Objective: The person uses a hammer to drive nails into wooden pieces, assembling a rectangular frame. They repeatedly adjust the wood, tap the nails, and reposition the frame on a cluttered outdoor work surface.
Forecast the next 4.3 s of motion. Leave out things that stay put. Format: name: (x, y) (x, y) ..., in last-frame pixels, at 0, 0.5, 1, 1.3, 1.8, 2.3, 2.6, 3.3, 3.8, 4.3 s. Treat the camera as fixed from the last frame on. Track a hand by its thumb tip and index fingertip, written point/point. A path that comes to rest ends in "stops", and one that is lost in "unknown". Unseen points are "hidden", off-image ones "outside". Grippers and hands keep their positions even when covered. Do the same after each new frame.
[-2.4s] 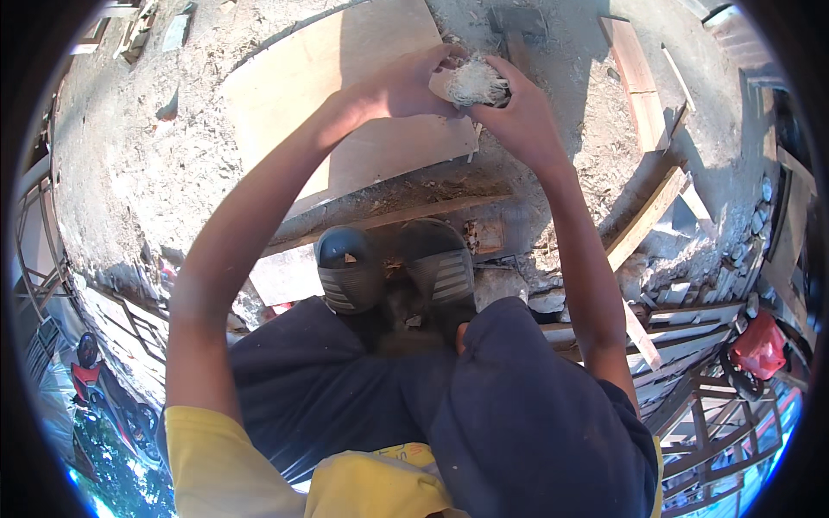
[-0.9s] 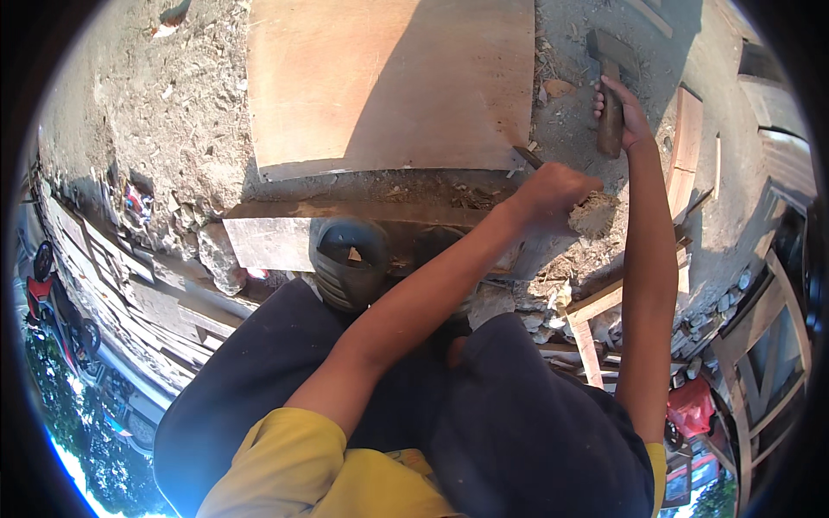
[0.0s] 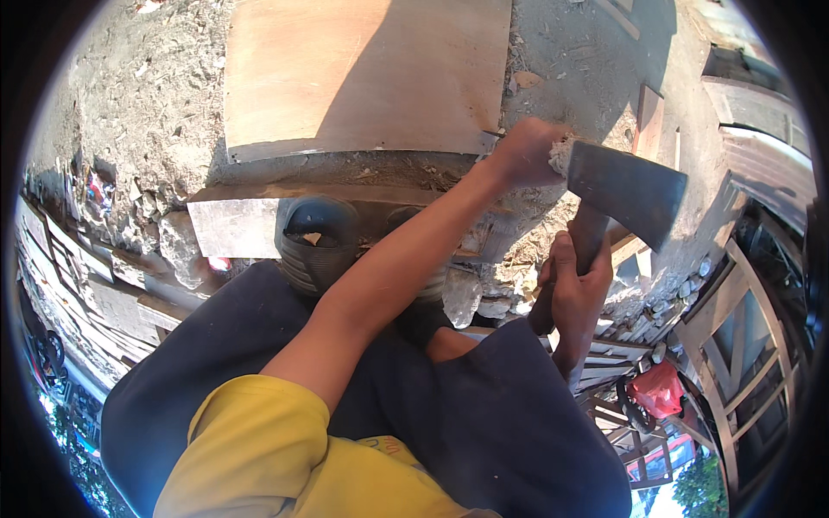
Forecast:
chisel with frayed wooden handle: (549, 154) (564, 154) (558, 148) (561, 158) (549, 150) (560, 140) (554, 131) (550, 154) (474, 50) (237, 33)
hatchet with wooden handle: (595, 220) (644, 250) (624, 227) (702, 291) (587, 215) (729, 356) (636, 231) (584, 228) (560, 224) (539, 213)
left hand: (571, 173)/(573, 149) (577, 170)/(573, 151) (573, 159)/(575, 134) (567, 171)/(566, 149) (570, 170)/(567, 146) (569, 161)/(570, 134) (565, 153)/(566, 129) (565, 163)/(562, 143) (500, 23)/(492, 28) (250, 65)/(253, 44)
right hand: (570, 235)/(573, 232) (623, 258)/(622, 247) (601, 217)/(593, 224) (698, 289)/(679, 268) (569, 226)/(563, 235) (740, 351)/(720, 313) (609, 237)/(600, 246) (549, 241)/(554, 247) (553, 218)/(550, 222) (513, 234)/(518, 237)

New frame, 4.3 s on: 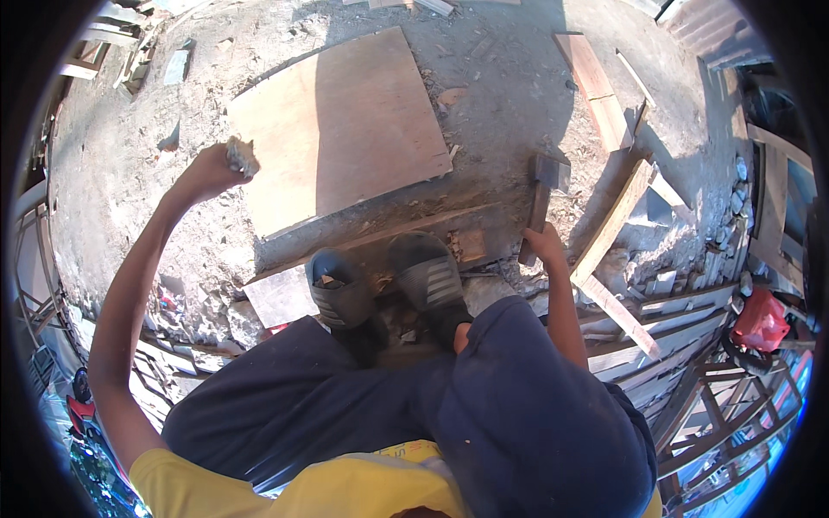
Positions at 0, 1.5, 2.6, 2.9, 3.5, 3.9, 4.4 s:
chisel with frayed wooden handle: (240, 158) (332, 284) (255, 263) hidden hidden hidden hidden
plywood sheet: (339, 129) (337, 128) (661, 214) (652, 202) stops
wide dark wooden plank: (372, 259) (372, 259) (372, 259) (433, 235) (418, 230) (408, 226) (391, 190)
left hand: (255, 175)/(253, 162) (346, 304)/(350, 291) (267, 270)/(258, 257) (257, 266)/(246, 257) (280, 260)/(271, 249) (279, 269)/(270, 260) (284, 281)/(275, 273)
right hand: (528, 232)/(537, 233) (403, 148)/(397, 148) (647, 277)/(644, 266) (513, 252)/(519, 247) (469, 220)/(501, 212) (464, 197)/(491, 195) (441, 111)/(457, 110)

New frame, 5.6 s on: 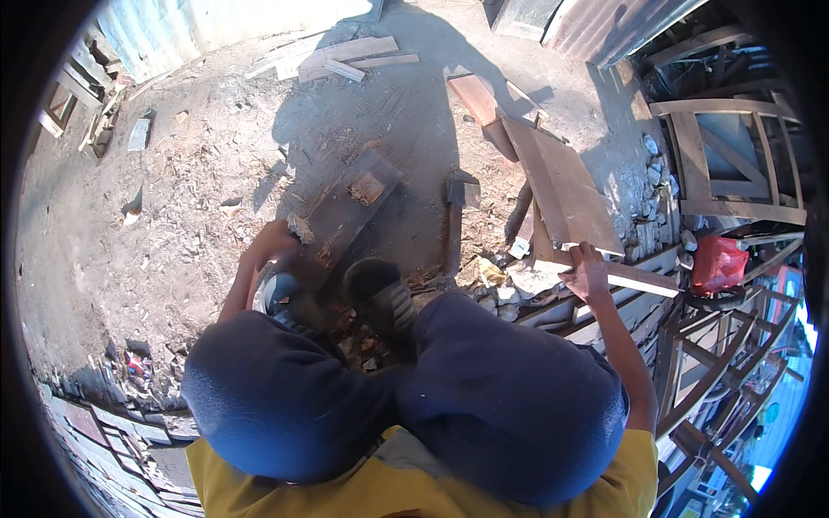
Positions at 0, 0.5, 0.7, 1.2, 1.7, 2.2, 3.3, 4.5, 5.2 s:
chisel with frayed wooden handle: (297, 231) (336, 223) (345, 231) (233, 196) (197, 285) (220, 234) (439, 146) (393, 139) (393, 139)
three-sided wooden frame: (544, 240) (634, 182) (691, 144) outside (325, 78) (324, 100) (336, 108) (162, 19) (155, 36)
left hand: (304, 247)/(297, 241) (336, 237)/(327, 227) (347, 242)/(341, 232) (252, 192)/(249, 183) (211, 277)/(209, 270) (236, 209)/(240, 222) (336, 234)/(313, 210) (86, 244)/(94, 232) (112, 297)/(122, 282)
right hand: (567, 278)/(576, 255) (682, 230)/(689, 223) (754, 229)/(742, 226) (730, 111)/(697, 87) (364, 79)/(362, 95) (331, 192)/(344, 179) (432, 158)/(440, 167) (455, 237)/(478, 228) (244, 110)/(266, 96)

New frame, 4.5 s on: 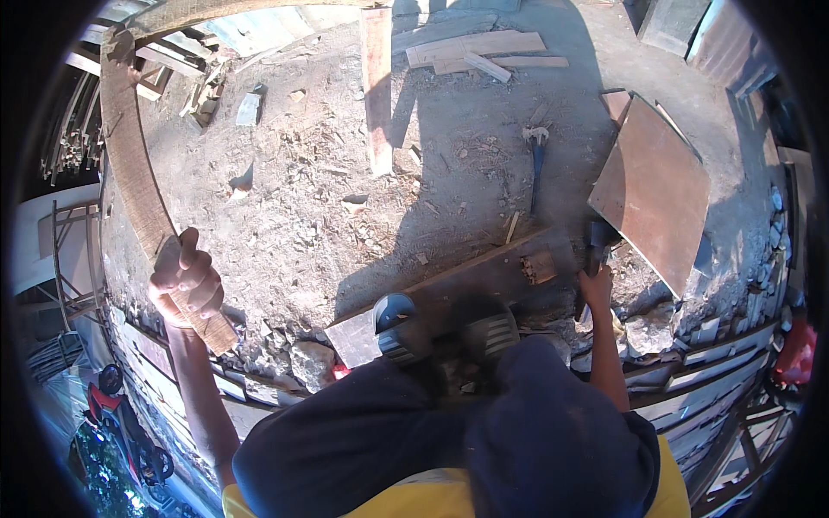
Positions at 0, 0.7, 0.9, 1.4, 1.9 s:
three-sided wooden frame: (240, 6) (238, 22) (239, 43) (355, 135) (401, 210)
left hand: (172, 278)/(181, 261) (207, 331)/(218, 310) (230, 299)/(221, 287) (321, 296)/(300, 299) (352, 328)/(335, 325)
right hand: (581, 274)/(605, 267) (367, 106)/(393, 90) (374, 107)/(388, 100) (518, 177)/(524, 147) (558, 256)/(555, 233)

